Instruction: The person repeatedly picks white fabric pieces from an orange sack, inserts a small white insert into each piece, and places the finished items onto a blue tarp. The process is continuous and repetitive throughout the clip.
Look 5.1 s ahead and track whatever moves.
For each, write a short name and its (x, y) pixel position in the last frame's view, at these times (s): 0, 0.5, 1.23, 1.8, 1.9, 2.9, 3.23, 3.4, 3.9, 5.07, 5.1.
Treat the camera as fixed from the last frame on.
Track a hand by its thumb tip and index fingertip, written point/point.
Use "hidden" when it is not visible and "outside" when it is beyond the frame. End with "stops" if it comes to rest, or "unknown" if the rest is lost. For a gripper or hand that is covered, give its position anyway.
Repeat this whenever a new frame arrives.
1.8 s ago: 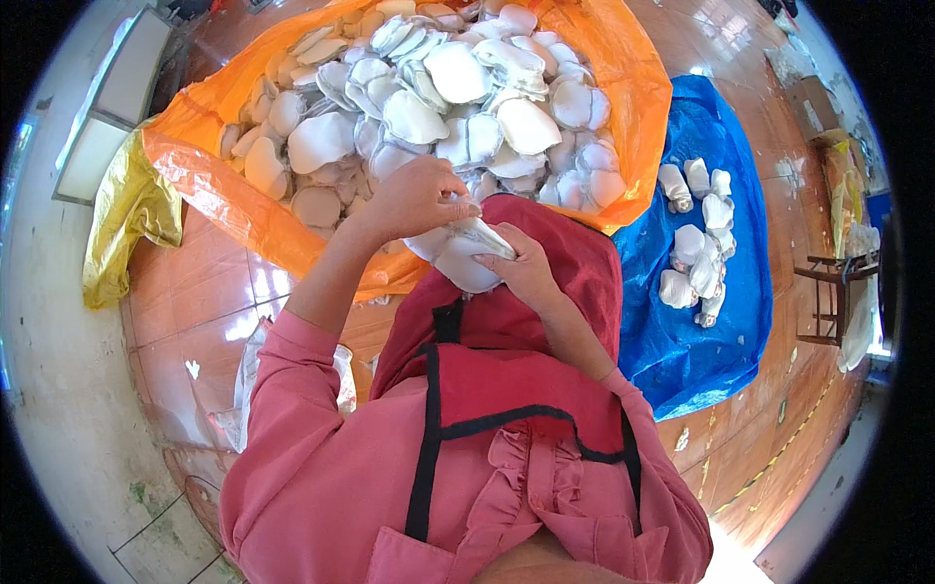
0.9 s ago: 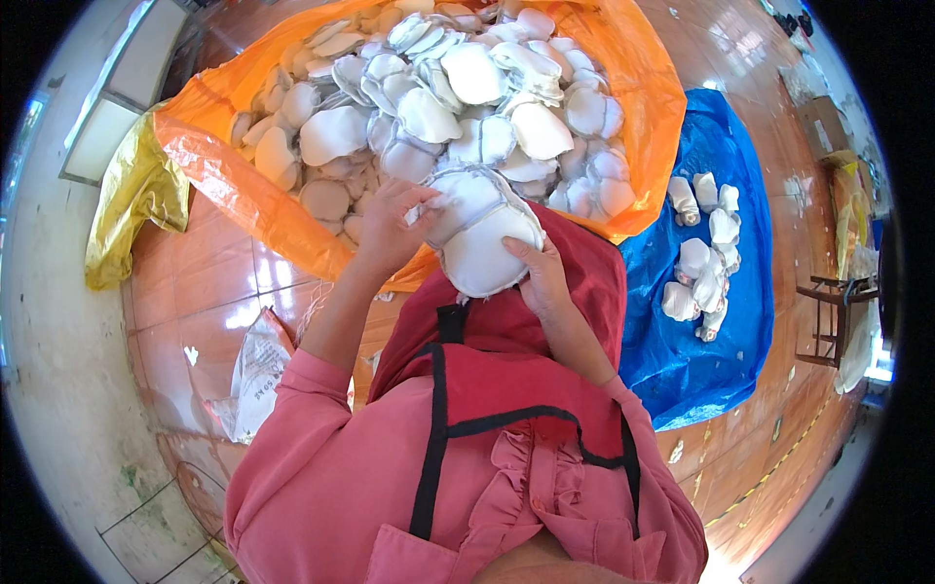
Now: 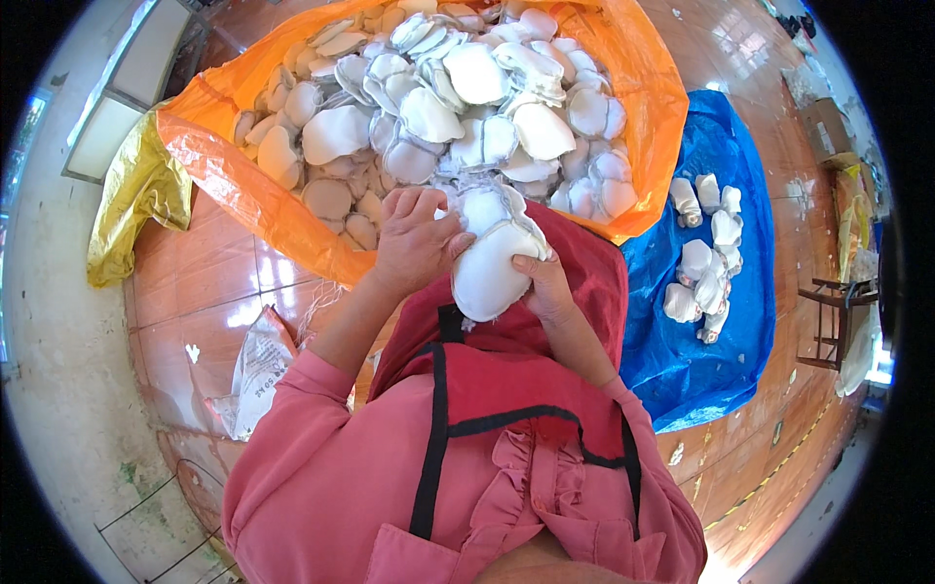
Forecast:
white sewn fabric piece: (491, 244) (490, 239) (492, 246) (491, 241) (491, 241) (496, 246) (505, 211) (490, 219) (457, 203) (475, 227) (477, 224)
left hand: (462, 230)/(456, 222) (452, 210)/(444, 200) (471, 234)/(455, 224) (453, 217)/(441, 212) (457, 219)/(448, 214) (476, 235)/(465, 221) (440, 204)/(430, 184) (454, 205)/(471, 204) (453, 199)/(437, 186) (511, 273)/(507, 262) (510, 270)/(505, 260)
right hand: (513, 259)/(505, 229) (516, 255)/(509, 225) (520, 259)/(511, 227) (518, 256)/(511, 225) (518, 258)/(510, 225) (516, 267)/(506, 233) (543, 233)/(532, 211) (527, 231)/(521, 212) (487, 244)/(488, 235) (512, 249)/(511, 229) (513, 248)/(513, 228)

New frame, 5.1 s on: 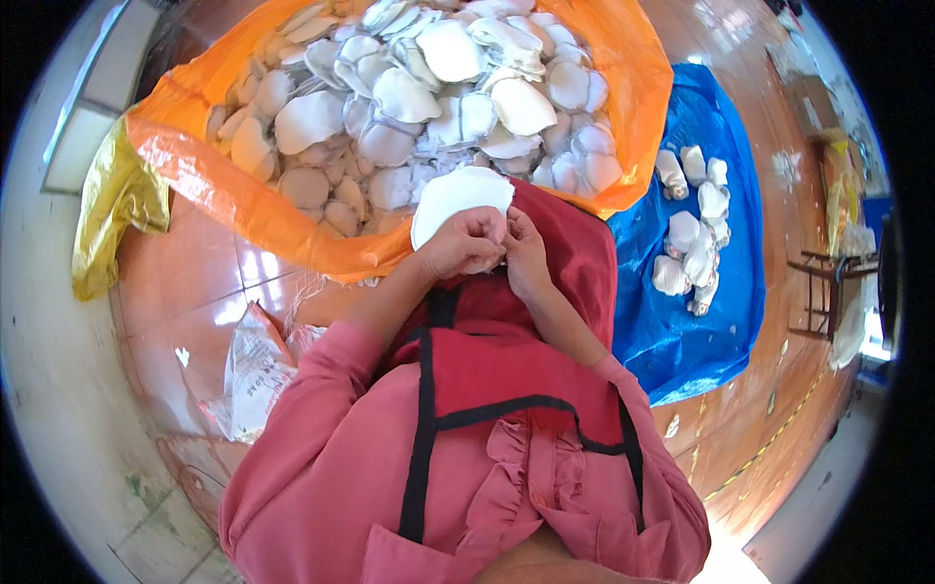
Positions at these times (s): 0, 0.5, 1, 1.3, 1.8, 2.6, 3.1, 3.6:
white sewn fabric piece: (457, 204) (499, 256) (499, 258) (498, 259) (498, 260) (501, 269) (545, 276) (542, 280)
left hand: (494, 250)/(488, 240) (480, 250)/(472, 196) (484, 257)/(475, 202) (484, 259)/(477, 205) (484, 260)/(475, 208) (498, 255)/(491, 216) (524, 247)/(528, 222) (529, 271)/(531, 225)
right hand: (496, 227)/(495, 206) (531, 243)/(525, 222) (525, 254)/(525, 231) (523, 251)/(525, 232) (522, 247)/(525, 232) (512, 250)/(511, 237) (551, 218)/(530, 210) (536, 221)/(526, 221)

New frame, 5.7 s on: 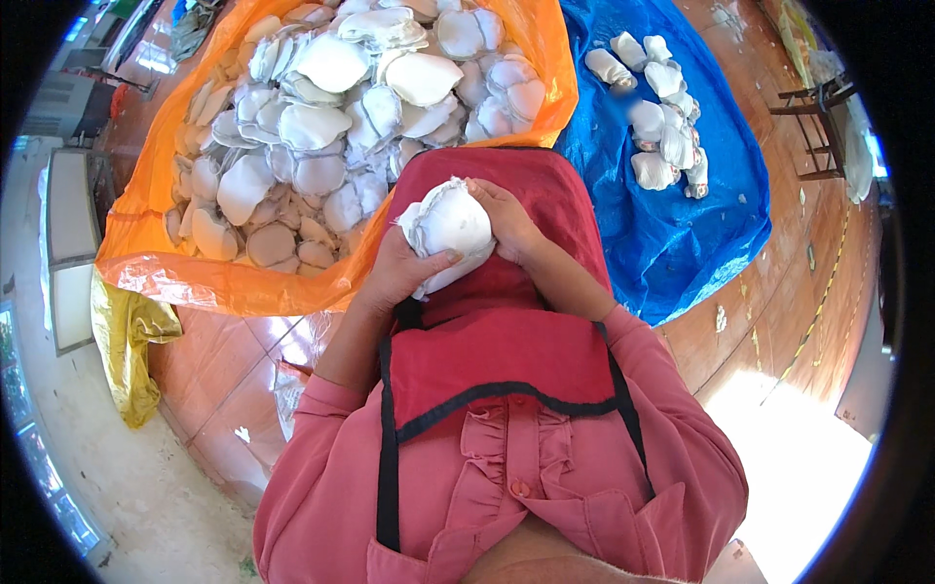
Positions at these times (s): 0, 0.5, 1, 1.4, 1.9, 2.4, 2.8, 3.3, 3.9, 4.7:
white sewn fabric piece: (447, 234) (443, 262) (455, 281) (447, 277) (439, 278) (438, 297) (431, 282) (432, 281) (429, 294) (455, 277)
left hand: (459, 257)/(447, 211) (443, 266)/(453, 232) (451, 297)/(468, 268) (435, 279)/(451, 251) (420, 274)/(434, 244) (425, 288)/(443, 264) (417, 251)/(432, 246) (424, 274)/(423, 253) (401, 304)/(424, 275) (452, 296)/(446, 239)
right hand: (467, 180)/(450, 192) (462, 185)/(438, 201) (450, 214)/(443, 237) (463, 229)/(450, 250) (485, 231)/(442, 241) (476, 289)/(440, 278) (450, 270)/(445, 250) (440, 254)/(437, 246) (467, 299)/(434, 268) (451, 264)/(448, 246)

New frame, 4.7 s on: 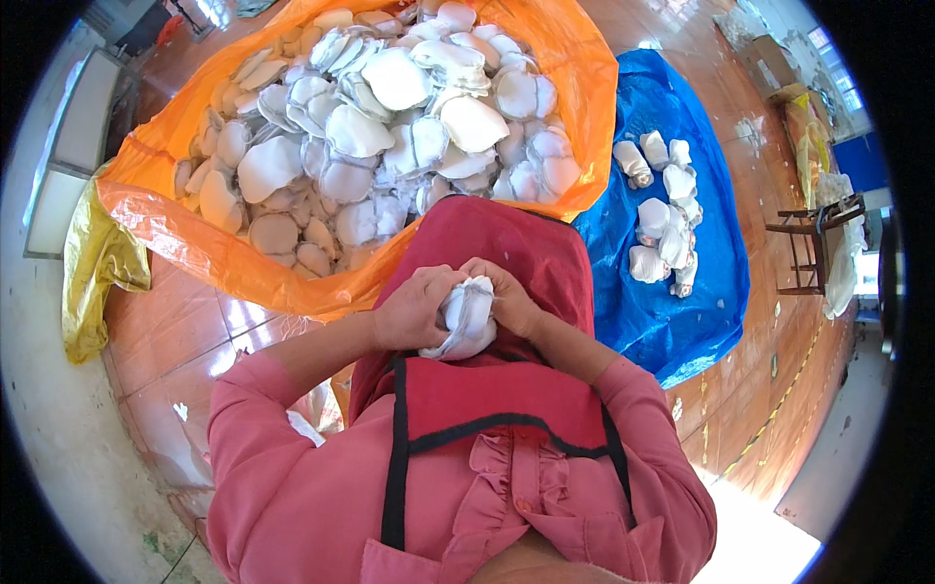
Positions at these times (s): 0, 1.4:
white sewn fabric piece: (465, 320) (426, 314)
left hand: (457, 337)/(470, 283) (429, 322)/(427, 286)
right hand: (462, 307)/(464, 290) (436, 313)/(423, 283)

